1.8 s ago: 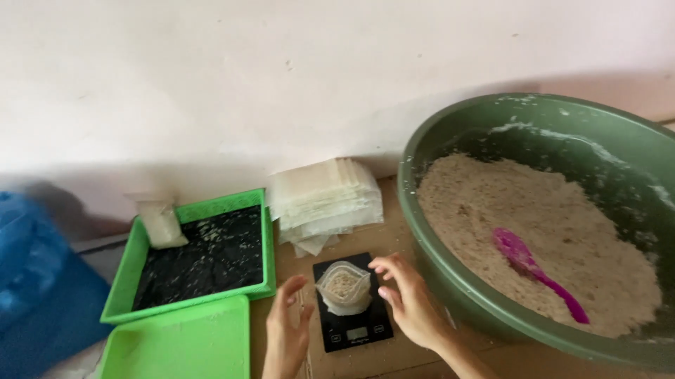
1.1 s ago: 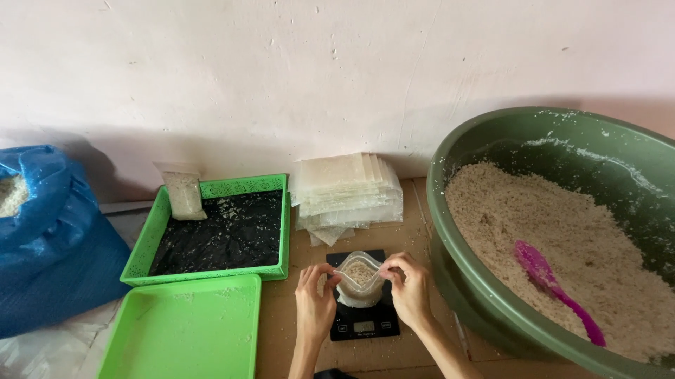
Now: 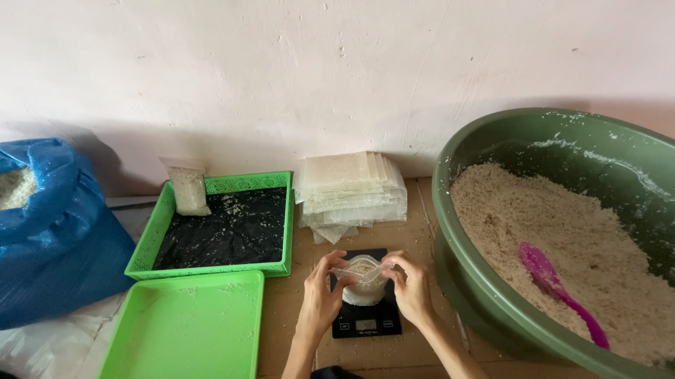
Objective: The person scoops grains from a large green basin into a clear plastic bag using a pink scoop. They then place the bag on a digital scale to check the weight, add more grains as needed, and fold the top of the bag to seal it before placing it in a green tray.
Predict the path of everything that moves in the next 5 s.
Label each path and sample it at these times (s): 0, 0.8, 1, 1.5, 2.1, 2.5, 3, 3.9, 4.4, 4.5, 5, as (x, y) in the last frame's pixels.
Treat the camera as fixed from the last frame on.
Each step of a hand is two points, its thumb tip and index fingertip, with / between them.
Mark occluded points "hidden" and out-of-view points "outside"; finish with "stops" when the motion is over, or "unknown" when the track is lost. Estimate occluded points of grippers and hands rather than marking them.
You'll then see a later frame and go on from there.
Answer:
left hand: (352, 276)/(346, 254) (341, 274)/(350, 252) (340, 273)/(352, 251) (358, 280)/(357, 266) (353, 271)/(359, 271) (344, 275)/(352, 273) (331, 273)/(349, 271) (331, 271)/(338, 266) (333, 271)/(334, 269) stops

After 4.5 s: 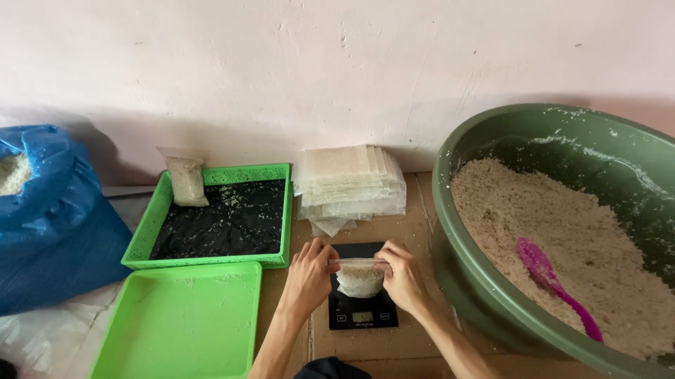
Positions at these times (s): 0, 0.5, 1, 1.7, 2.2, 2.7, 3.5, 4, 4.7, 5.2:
left hand: (333, 266)/(333, 263) (329, 264)/(333, 264) (332, 266)/(335, 267) (339, 268)/(343, 267) (343, 267)/(343, 265) (342, 267)/(348, 266) (343, 268)/(352, 263) (343, 265)/(354, 261) (344, 269)/(356, 262) (346, 271)/(356, 264)

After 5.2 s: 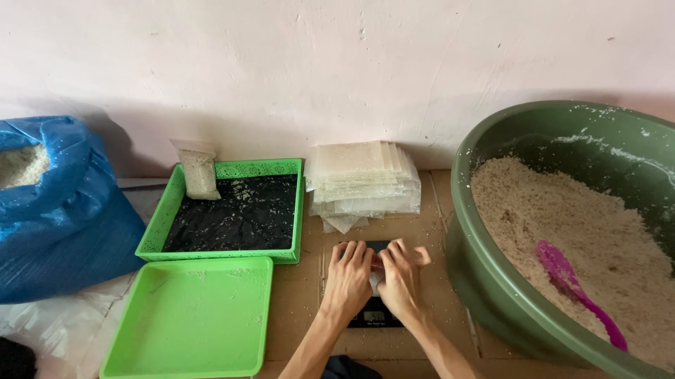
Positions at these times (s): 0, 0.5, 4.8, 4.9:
clear plastic bag filled with grains: (376, 280) (385, 274) (156, 226) (156, 226)
left hand: (360, 269)/(370, 262) (380, 275)/(378, 257) (260, 206)/(256, 187) (292, 204)/(290, 180)
right hand: (392, 275)/(381, 261) (391, 317)/(402, 305) (393, 314)/(397, 316) (401, 318)/(397, 318)

